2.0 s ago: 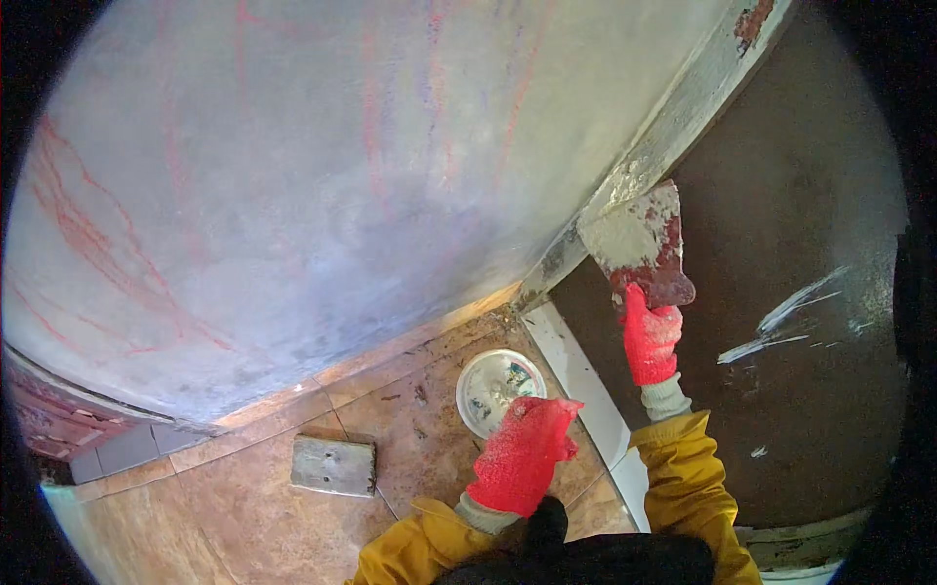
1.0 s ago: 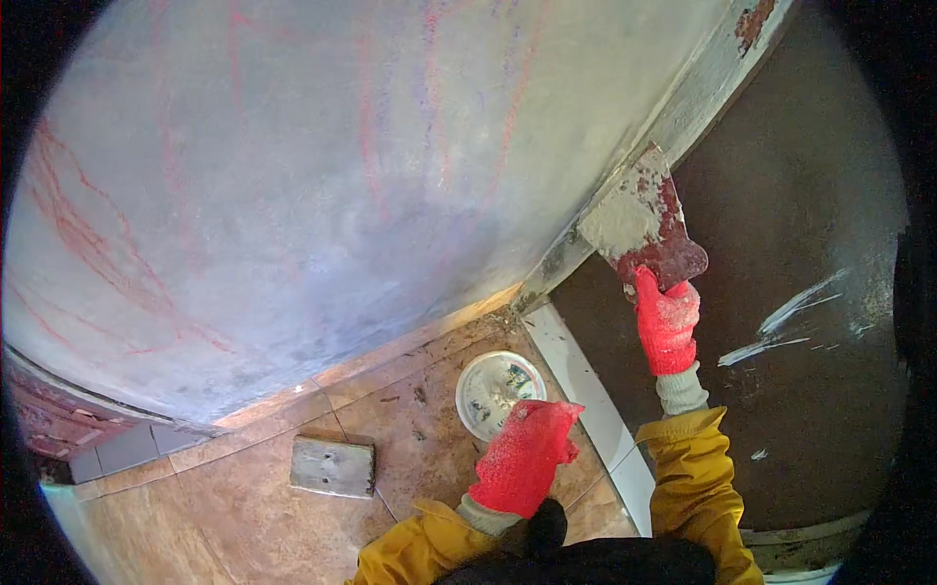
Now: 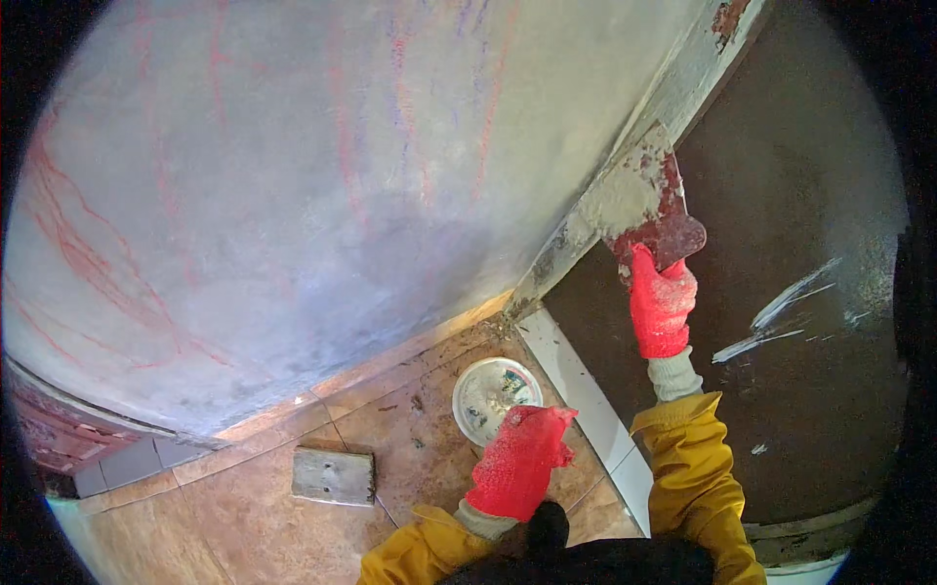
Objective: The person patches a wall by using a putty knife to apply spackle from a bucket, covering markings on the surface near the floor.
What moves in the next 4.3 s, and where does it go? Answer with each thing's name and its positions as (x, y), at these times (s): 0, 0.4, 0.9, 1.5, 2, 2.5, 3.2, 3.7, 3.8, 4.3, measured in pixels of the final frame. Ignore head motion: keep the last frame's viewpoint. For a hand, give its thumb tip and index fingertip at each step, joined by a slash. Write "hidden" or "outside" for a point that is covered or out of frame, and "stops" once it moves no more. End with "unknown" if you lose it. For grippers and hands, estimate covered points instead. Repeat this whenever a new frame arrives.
wide red putty knife: (647, 199) (693, 200) (637, 206) (734, 155) (667, 179) (628, 301) (541, 388) (626, 294) (633, 274) (617, 240)
round white bucket lid with spackle: (496, 401) (496, 401) (496, 401) (496, 401) (496, 401) (496, 401) (493, 404) (475, 414) (477, 413) (483, 417)
left hand: (551, 428)/(564, 417) (536, 415)/(544, 406) (535, 397)/(549, 393) (537, 400)/(549, 391) (539, 401)/(552, 397) (450, 414)/(444, 409) (457, 403)/(452, 400) (424, 420)/(419, 408) (425, 425)/(417, 408) (430, 431)/(420, 409)
right hand: (638, 251)/(639, 244) (677, 251)/(673, 254) (638, 258)/(639, 252) (714, 210)/(711, 208) (666, 234)/(673, 222) (627, 342)/(616, 332) (553, 412)/(544, 409) (625, 336)/(620, 331) (627, 318)/(624, 311) (614, 288)/(619, 278)

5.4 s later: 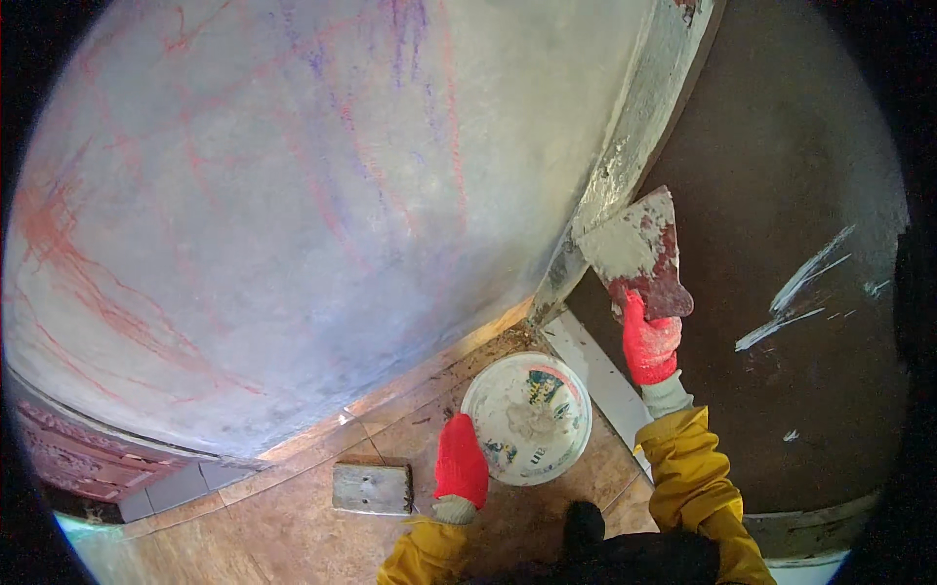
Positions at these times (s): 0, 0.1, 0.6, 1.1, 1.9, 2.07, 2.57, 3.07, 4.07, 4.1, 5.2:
wide red putty knife: (640, 254) (630, 247) (648, 237) (624, 215) (691, 179) (645, 239) (630, 206) (637, 183) (710, 218) (696, 225) (687, 111)
right hand: (625, 295)/(628, 284) (622, 289)/(629, 279) (640, 283)/(644, 266) (627, 264)/(637, 244) (686, 236)/(681, 226) (643, 284)/(645, 274) (627, 257)/(635, 242) (636, 233)/(651, 216) (707, 261)/(704, 250) (691, 272)/(687, 261) (694, 168)/(701, 151)

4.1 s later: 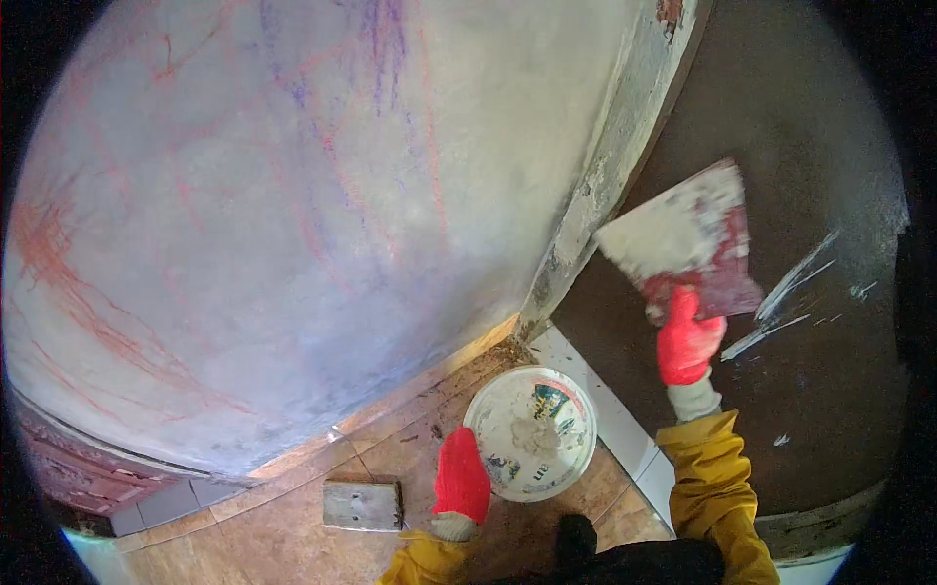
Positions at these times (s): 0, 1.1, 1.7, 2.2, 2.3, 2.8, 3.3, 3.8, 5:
wide red putty knife: (688, 241) (681, 130) (702, 217) (730, 253) (727, 284) (655, 450) (664, 436) (610, 474) (677, 296)
round white bucket lid with spackle: (529, 433) (534, 431) (528, 430) (527, 419) (534, 417) (528, 413) (528, 413) (528, 410) (564, 364)
left hand: (473, 454)/(466, 427) (473, 452)/(465, 425) (468, 450)/(457, 425) (457, 438)/(446, 414) (468, 434)/(457, 408) (460, 428)/(451, 402) (457, 437)/(440, 413) (452, 433)/(439, 414) (504, 383)/(487, 360)
right hand: (683, 287)/(679, 276) (687, 186)/(694, 169) (691, 270)/(688, 259) (699, 310)/(704, 296) (698, 344)/(701, 331) (665, 450)/(659, 426) (645, 454)/(655, 437) (623, 472)/(622, 451) (670, 324)/(681, 305)

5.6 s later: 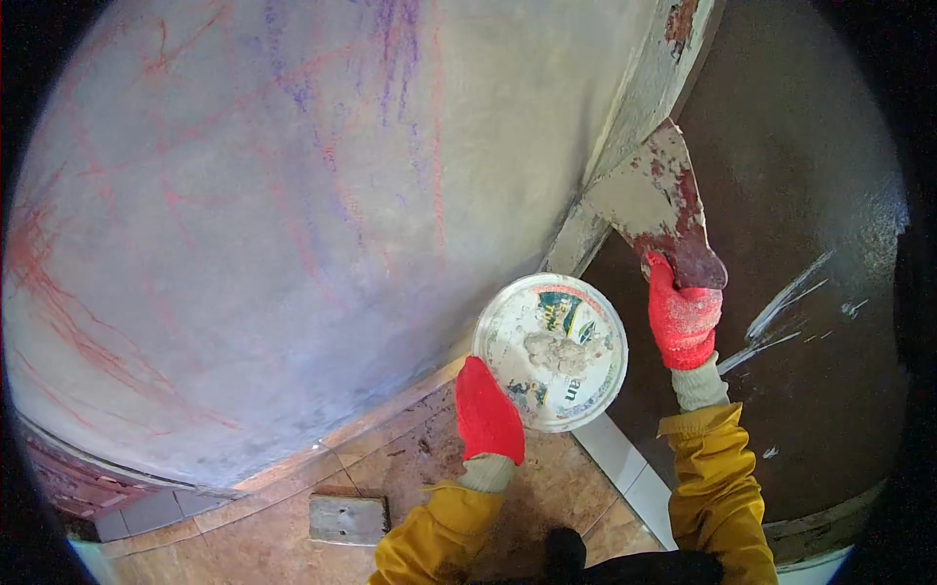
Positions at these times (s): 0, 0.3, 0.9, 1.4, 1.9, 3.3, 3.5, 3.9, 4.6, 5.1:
wide red putty knife: (659, 202) (679, 204) (624, 227) (689, 213) (623, 222) (635, 196) (663, 195) (619, 278) (650, 198) (598, 269)
round white bucket lid with spackle: (549, 352) (552, 344) (549, 346) (549, 351) (548, 359) (541, 373) (539, 377) (526, 395) (528, 394) (523, 403)
left hand: (492, 381)/(472, 358) (495, 368)/(476, 347) (493, 372)/(473, 349) (490, 374)/(472, 353) (490, 384)/(471, 360) (483, 402)/(466, 380) (479, 400)/(464, 382) (457, 411)/(453, 395) (466, 422)/(455, 407) (454, 427)/(442, 415)
right hand: (658, 257)/(662, 243) (668, 261)/(673, 243) (644, 273)/(648, 259) (673, 263)/(682, 238) (638, 271)/(638, 261) (640, 251)/(640, 241) (656, 251)/(659, 231) (618, 319)/(622, 302) (648, 253)/(652, 239) (601, 308)/(604, 294)

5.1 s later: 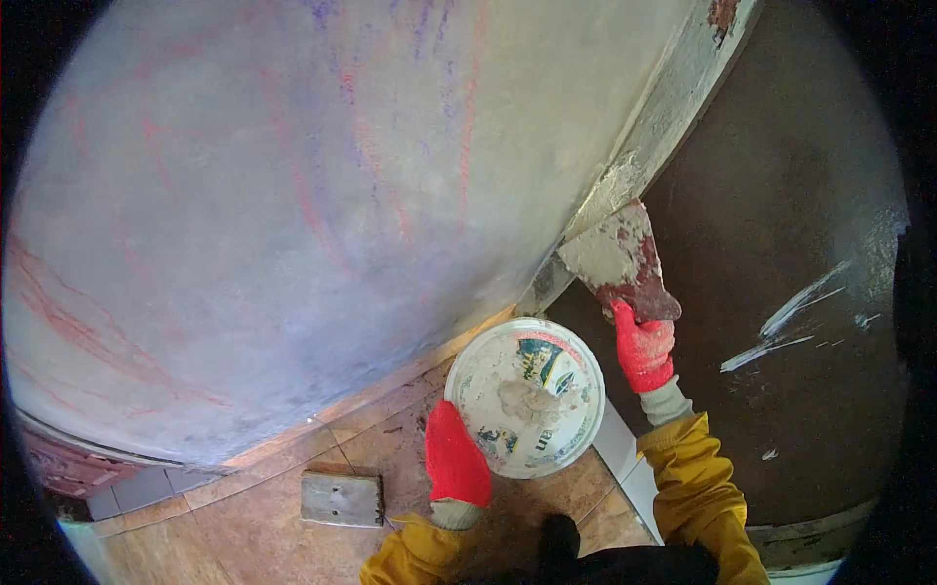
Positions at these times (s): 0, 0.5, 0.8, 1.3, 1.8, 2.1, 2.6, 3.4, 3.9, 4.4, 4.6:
wide red putty knife: (621, 260) (636, 245) (625, 239) (624, 239) (627, 237) (624, 234) (620, 230) (623, 243) (621, 237) (620, 254) (634, 264)
right hand: (620, 305)/(624, 289) (635, 298)/(639, 281) (628, 290)/(633, 274) (630, 288)/(633, 272) (628, 286)/(629, 272) (622, 284)/(624, 271) (617, 284)/(622, 268) (620, 289)/(623, 272) (620, 286)/(624, 272) (611, 299)/(616, 289) (617, 307)/(623, 293)

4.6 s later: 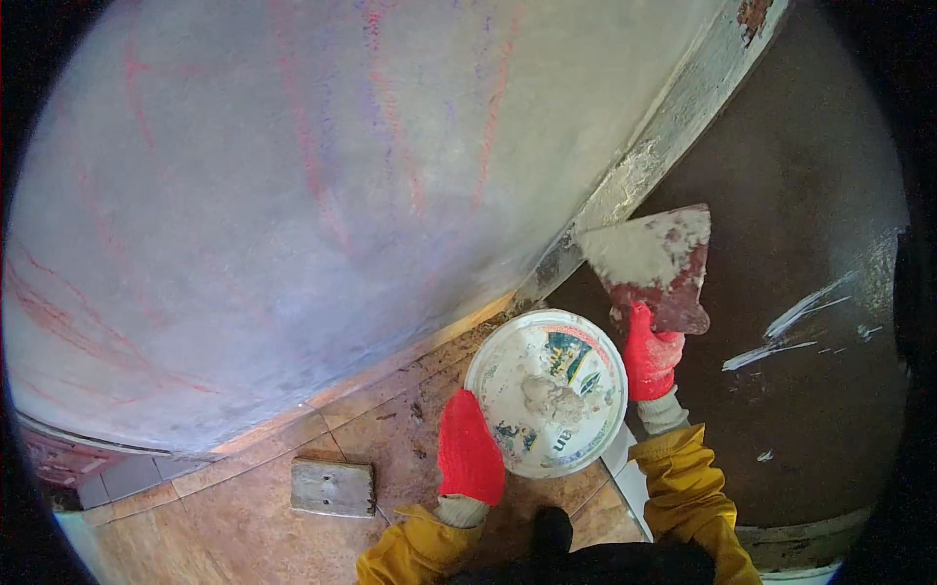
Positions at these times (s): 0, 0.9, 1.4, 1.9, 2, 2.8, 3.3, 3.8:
wide red putty knife: (654, 263) (650, 279) (655, 225) (633, 249) (634, 251) (653, 237) (647, 236) (645, 238)
right hand: (634, 306)/(640, 291) (630, 314)/(642, 292) (639, 276)/(642, 264) (618, 295)/(625, 283) (619, 295)/(624, 282) (637, 287)/(645, 268) (633, 284)/(638, 269) (632, 286)/(635, 275)

